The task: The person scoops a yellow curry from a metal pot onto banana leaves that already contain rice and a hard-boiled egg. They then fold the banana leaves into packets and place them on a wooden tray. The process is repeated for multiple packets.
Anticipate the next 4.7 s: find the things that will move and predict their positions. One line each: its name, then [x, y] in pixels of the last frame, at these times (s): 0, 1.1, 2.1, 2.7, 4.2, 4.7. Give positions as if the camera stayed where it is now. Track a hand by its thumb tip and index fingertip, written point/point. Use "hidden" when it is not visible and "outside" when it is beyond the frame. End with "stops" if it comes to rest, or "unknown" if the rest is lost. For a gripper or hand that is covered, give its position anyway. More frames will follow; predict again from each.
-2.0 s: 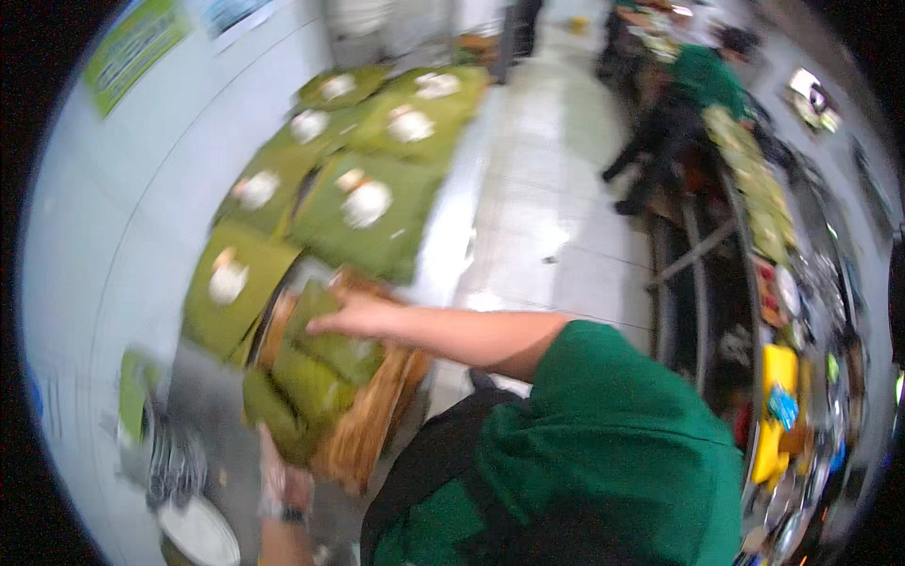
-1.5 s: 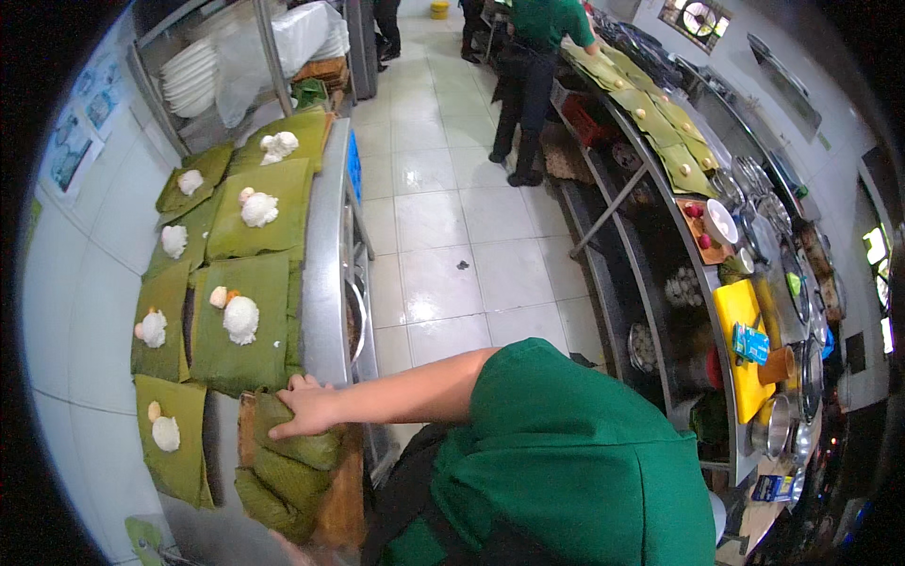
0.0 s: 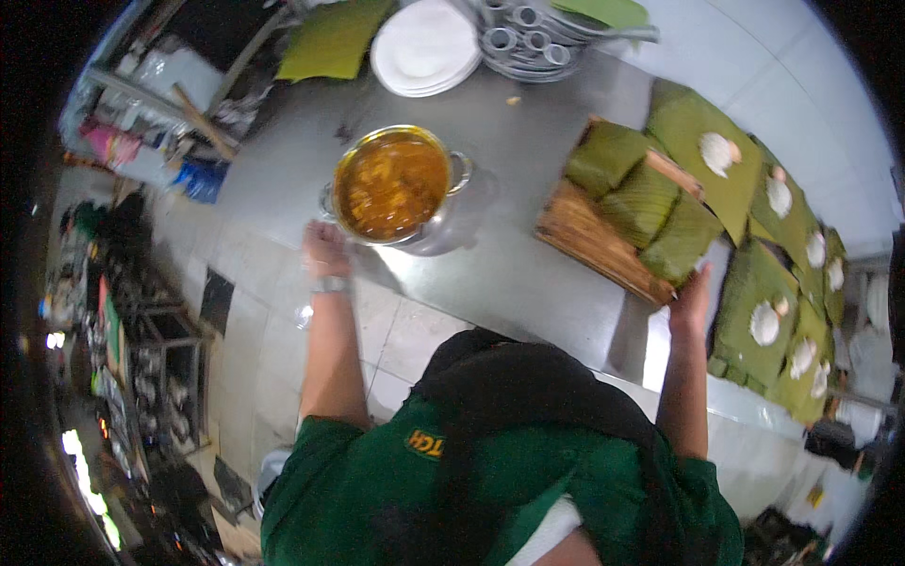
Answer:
wooden tray with wrapped leaf packets: [633, 209] [536, 153] stops
metal pot of curry: [393, 187] [415, 271] [668, 301] [693, 306] [683, 313] [688, 316]
metal tongs: hidden [470, 298] [705, 332] [742, 331] [764, 365] [743, 337]
left hand: [324, 229]/[329, 232] [365, 268]/[384, 265] [637, 272]/[636, 270] [679, 250]/[680, 255] [663, 269]/[665, 272] [660, 272]/[660, 275]
right hand: [703, 265]/[686, 262] [509, 241]/[497, 239] [706, 355]/[716, 346] [756, 360]/[760, 344] [774, 393]/[779, 386] [758, 371]/[759, 357]

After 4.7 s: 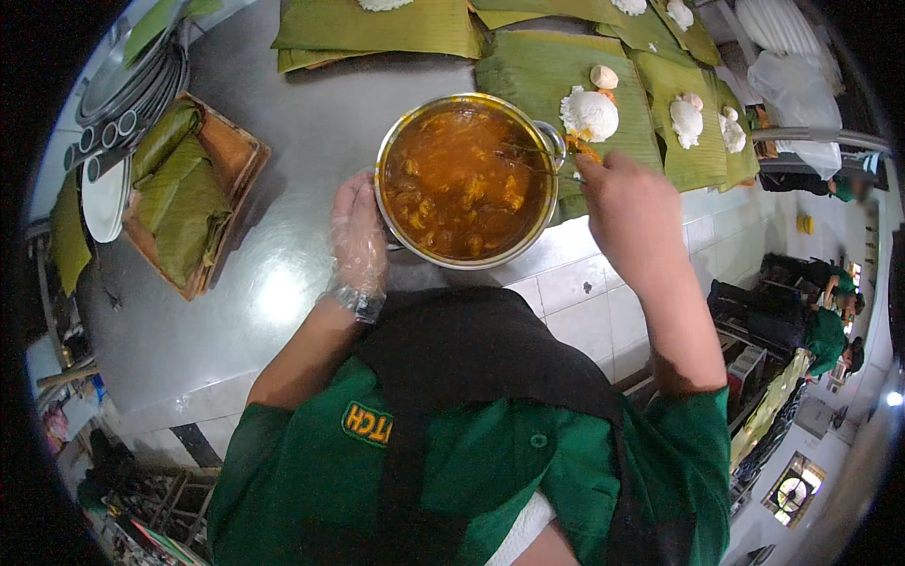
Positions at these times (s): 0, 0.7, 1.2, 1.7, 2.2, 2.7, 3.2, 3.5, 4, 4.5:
metal tongs: [544, 163] [497, 193] [521, 180] [523, 176] [633, 160] [525, 176] [478, 169] [478, 168] [641, 171] [653, 162]
left hand: [363, 182]/[378, 178] [366, 177]/[379, 165] [368, 164]/[383, 154] [363, 163]/[379, 154] stops
right hand: [599, 192]/[589, 172] [530, 202]/[518, 179] [577, 202]/[563, 172] [568, 202]/[562, 174] [668, 191]/[674, 170] [572, 196]/[566, 169] [519, 186]/[512, 158] [521, 191]/[514, 162] [661, 208]/[663, 184] [677, 202]/[683, 183]

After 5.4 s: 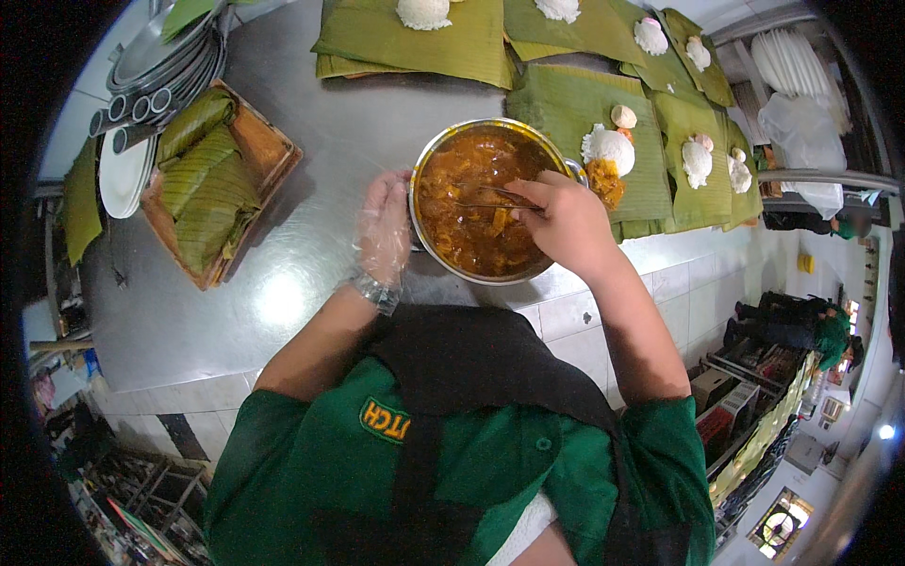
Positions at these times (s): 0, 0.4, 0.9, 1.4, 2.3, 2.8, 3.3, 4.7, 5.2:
metal tongs: [498, 200] [534, 182] [516, 195] [502, 186] [657, 202] [656, 202] [553, 203] [520, 215] [573, 205]
right hand: [523, 212]/[516, 187] [563, 204]/[560, 179] [543, 213]/[539, 185] [528, 207]/[528, 188] [675, 242]/[679, 228] [679, 239]/[685, 222] [586, 222]/[576, 203] [559, 234]/[556, 211] [620, 230]/[608, 221]

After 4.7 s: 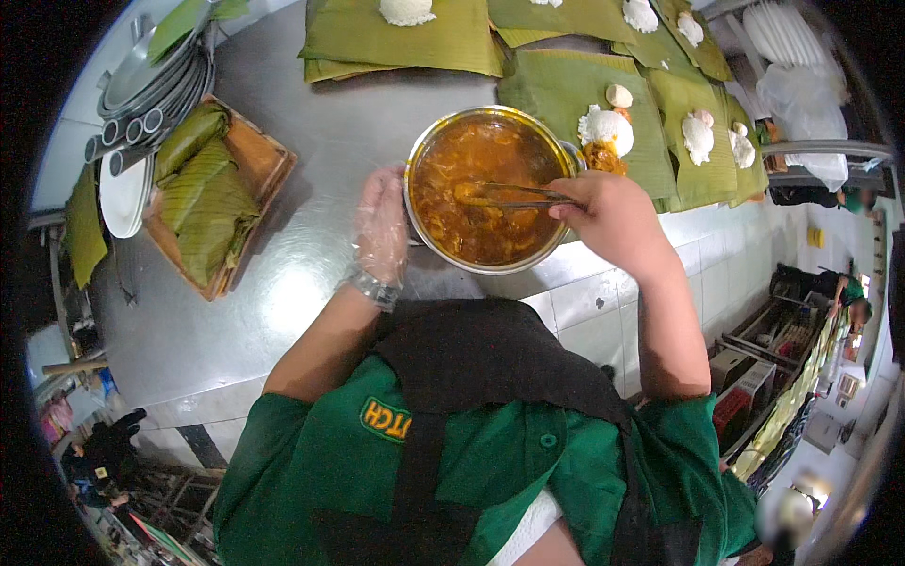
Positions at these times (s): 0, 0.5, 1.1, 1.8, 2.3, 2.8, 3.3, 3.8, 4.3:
metal pot of curry: [488, 190] [487, 185] [477, 185] [463, 190] [456, 194] [428, 196] [349, 222] [384, 219] [384, 219]
metal tongs: [519, 195] [572, 183] [652, 174] [621, 209] [653, 181] [521, 230] [466, 241] stops
banana leaf with rice and egg: [590, 130] [590, 130] [590, 130] [590, 130] [590, 130] [590, 130] [590, 130] [548, 131] [558, 133]
left hand: [394, 176]/[406, 170] [391, 174]/[406, 162] [390, 174]/[397, 164] [380, 186]/[389, 179] [371, 188]/[380, 185] [345, 191]/[350, 187] [274, 263]/[274, 248] [528, 221]/[512, 208] [557, 200]/[544, 193]
right hand: [561, 212]/[556, 190] [623, 205]/[611, 197] [683, 205]/[679, 216] [650, 236]/[650, 223] [671, 223]/[677, 209] [549, 264]/[547, 240] [555, 188]/[560, 170] [616, 72]/[625, 71] [608, 71]/[605, 56]

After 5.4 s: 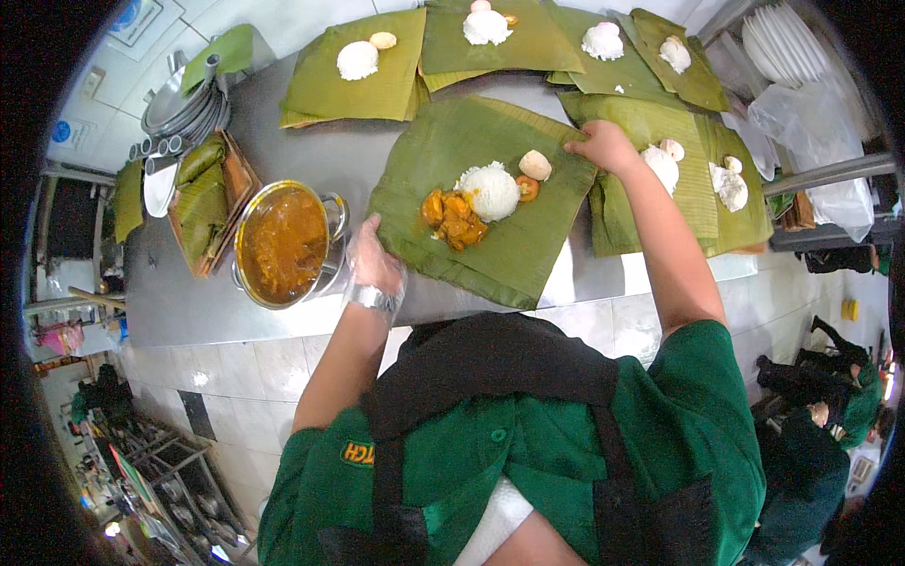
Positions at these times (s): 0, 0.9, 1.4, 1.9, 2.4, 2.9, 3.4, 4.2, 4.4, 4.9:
banana leaf with rice and egg: [484, 198] [491, 194] [493, 191] [483, 188] [476, 181] [454, 198] [452, 203] [454, 203] [449, 197] [447, 192]
left hand: [377, 213]/[387, 206] [407, 182]/[397, 176] [438, 116]/[429, 87] [479, 266]/[481, 269] [406, 213]/[382, 184] [489, 305]/[495, 273] [510, 305]/[516, 265] [493, 318]/[483, 296] [493, 319]/[485, 292] [467, 297]/[483, 272]
right hand: [570, 151]/[584, 136] [589, 225]/[594, 213] [503, 321]/[500, 311] [553, 128]/[550, 98] [555, 200]/[569, 146] [531, 144]/[531, 130] [415, 125]/[419, 96] [420, 132]/[414, 117] [408, 131]/[402, 113] [424, 129]/[422, 98]

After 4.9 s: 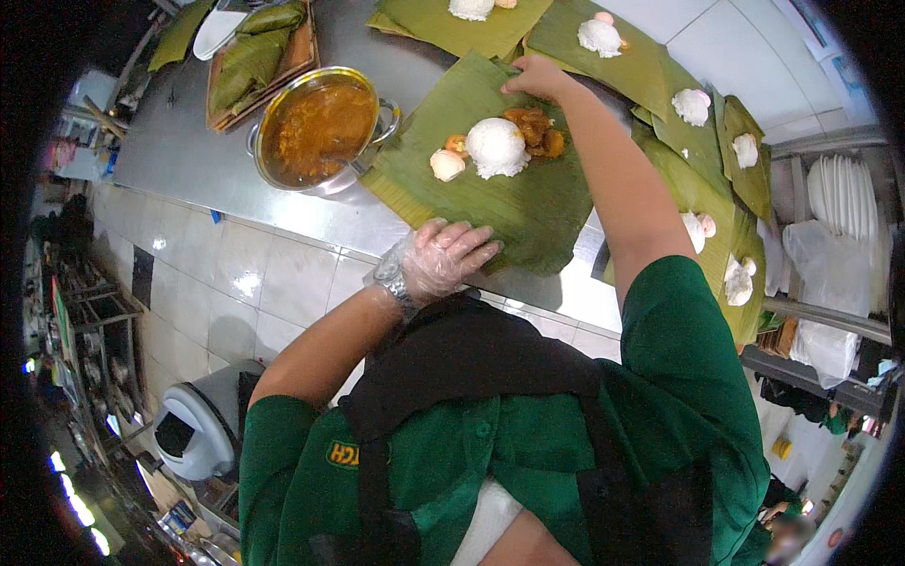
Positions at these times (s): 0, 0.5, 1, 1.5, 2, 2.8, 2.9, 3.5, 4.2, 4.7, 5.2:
banana leaf with rice and egg: [488, 160] [524, 162] [543, 136] [542, 152] [539, 164] [523, 159] [514, 160] [530, 169] [547, 191] [550, 185] [571, 211]
left hand: [466, 263]/[495, 246] [461, 237]/[490, 228] [489, 138]/[490, 126] [528, 127]/[541, 113] [533, 121]/[528, 88] [528, 209]/[517, 188] [495, 181]/[487, 169] [496, 144]/[471, 120] [487, 199]/[509, 135] [491, 191]/[514, 142] [541, 235]/[541, 161]
right hand: [498, 93]/[509, 67] [567, 113]/[580, 94] [559, 109]/[570, 89] [546, 119]/[546, 104] [524, 171]/[546, 123] [525, 182]/[538, 151] [529, 186]/[542, 156] [518, 193]/[530, 164] [507, 170]/[518, 126] [500, 271]/[501, 258] [503, 243]/[551, 178]

